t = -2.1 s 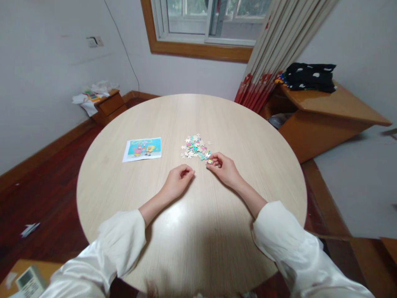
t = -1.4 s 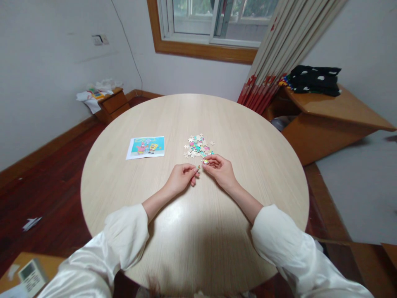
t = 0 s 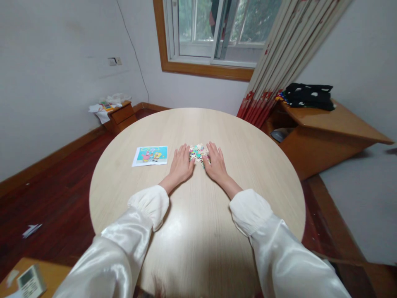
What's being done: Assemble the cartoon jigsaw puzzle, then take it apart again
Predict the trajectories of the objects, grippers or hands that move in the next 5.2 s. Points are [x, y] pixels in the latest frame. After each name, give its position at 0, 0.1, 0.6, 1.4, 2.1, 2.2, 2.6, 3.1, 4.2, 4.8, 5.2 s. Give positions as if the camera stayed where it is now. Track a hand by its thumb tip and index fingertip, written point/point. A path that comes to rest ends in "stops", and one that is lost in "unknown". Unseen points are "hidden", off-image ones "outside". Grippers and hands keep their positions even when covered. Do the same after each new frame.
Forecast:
cartoon reference picture: [151, 156] [151, 156] [151, 156] [151, 156] [151, 156] [150, 156] [162, 155] stops
left hand: [193, 160]/[188, 148] [193, 169]/[188, 152] [192, 194]/[191, 176] [169, 156]/[158, 161] [173, 162]/[174, 165] [173, 162]/[169, 156] [183, 168]/[178, 159] [182, 165]/[181, 156] [181, 165]/[184, 164] [183, 164]/[184, 165] [184, 163]/[185, 167]
right hand: [203, 158]/[206, 145] [202, 166]/[207, 148] [195, 191]/[198, 173] [207, 160]/[207, 160] [194, 160]/[191, 159] [195, 160]/[191, 160] [194, 161]/[192, 159] [197, 158]/[194, 154] [204, 154]/[203, 160] [205, 153]/[203, 157] [195, 171]/[195, 175]

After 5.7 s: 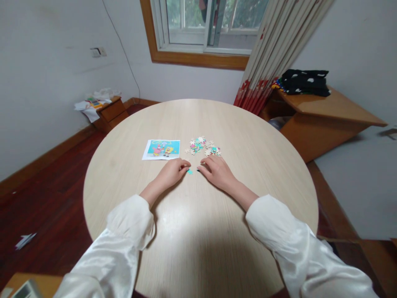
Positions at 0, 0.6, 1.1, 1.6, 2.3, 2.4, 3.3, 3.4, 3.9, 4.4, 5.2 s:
cartoon reference picture: [162, 149] [162, 149] [162, 149] [162, 149] [162, 149] [162, 149] [162, 149] [162, 149] [162, 149] [159, 149] [147, 150]
small turquoise jigsaw piece: hidden hidden [210, 158] [195, 163] stops
left hand: [187, 168]/[191, 167] [189, 175]/[192, 174] [182, 167]/[186, 167] [182, 166]/[182, 166] [180, 162]/[177, 168] [178, 161]/[175, 168] [179, 165]/[180, 165] [178, 161]/[179, 162] [188, 154]/[188, 156] [189, 152]/[188, 155] [174, 148]/[175, 153]
right hand: [198, 167]/[199, 166] [210, 161]/[207, 157] [212, 157]/[209, 158] [206, 163]/[197, 162] [193, 155]/[191, 155] [194, 153]/[192, 154] [189, 169]/[193, 171] [194, 159]/[193, 160] [197, 151]/[194, 151] [200, 151]/[196, 151] [187, 158]/[186, 160]

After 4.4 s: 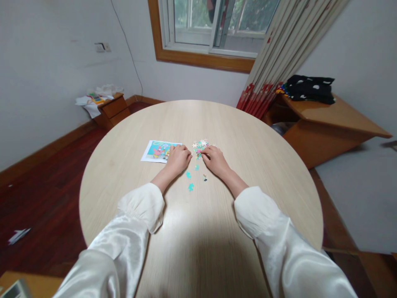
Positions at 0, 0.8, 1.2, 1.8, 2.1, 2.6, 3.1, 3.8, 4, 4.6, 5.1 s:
cartoon reference picture: [161, 151] [148, 151] stops
left hand: [191, 155]/[190, 157] [176, 150]/[176, 155] [180, 152]/[181, 152] [182, 161]/[185, 160] [179, 159]/[183, 157] [196, 157]/[196, 153] [186, 150]/[187, 154] [181, 156]/[185, 154] [182, 156]/[186, 155] [189, 161]/[189, 160] [187, 160]/[188, 158]
right hand: [202, 154]/[198, 154] [189, 161]/[188, 163] [202, 154]/[200, 153] [196, 154]/[194, 156] [194, 158]/[191, 160] [203, 154]/[197, 153] [206, 150]/[204, 152] [189, 153]/[184, 154] [187, 156]/[185, 156] [195, 151]/[193, 151] [192, 153]/[193, 155]

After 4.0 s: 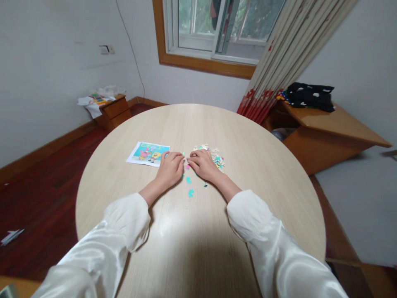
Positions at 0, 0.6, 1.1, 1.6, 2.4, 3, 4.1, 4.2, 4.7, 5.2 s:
left hand: [182, 161]/[186, 160] [189, 166]/[190, 165] [187, 165]/[189, 162] [187, 165]/[189, 164] [189, 164]/[188, 160] [189, 165]/[189, 165] [190, 164]/[188, 161] [190, 163]/[188, 161] [191, 161]/[188, 157] [188, 159]/[186, 159]
right hand: [188, 161]/[185, 161] [195, 155]/[193, 155] [193, 157]/[193, 159] [193, 154]/[189, 153] [202, 152]/[198, 152] [203, 152]/[198, 152] [202, 155]/[196, 157] [200, 153]/[194, 152] [203, 149]/[199, 147] [191, 152]/[190, 152]

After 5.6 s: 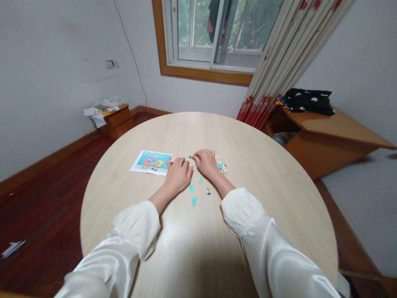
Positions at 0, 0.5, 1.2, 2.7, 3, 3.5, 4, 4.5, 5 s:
right hand: [194, 156]/[193, 159] [209, 154]/[206, 155] [208, 154]/[206, 156] [204, 158]/[204, 161] [208, 154]/[205, 157] [212, 155]/[204, 154] [216, 152]/[211, 151] [213, 148]/[210, 151] [218, 159]/[215, 159]

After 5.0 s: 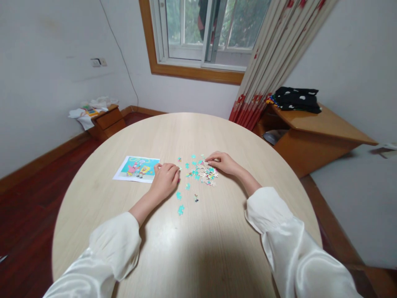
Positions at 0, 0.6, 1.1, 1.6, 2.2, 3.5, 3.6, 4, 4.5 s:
left hand: [177, 171]/[181, 173] [197, 168]/[199, 169] [201, 166]/[199, 168] [194, 161]/[194, 166] [197, 164]/[198, 165] [170, 153]/[170, 156] [174, 155]/[175, 158] [197, 180]/[198, 174] [194, 177]/[196, 178]
right hand: [207, 163]/[204, 162] [214, 163]/[209, 162] [212, 162]/[209, 162] [216, 160]/[216, 164] [207, 169]/[206, 168] [209, 172]/[211, 171] [209, 172]/[213, 171] [211, 155]/[211, 154] [213, 158]/[211, 160]

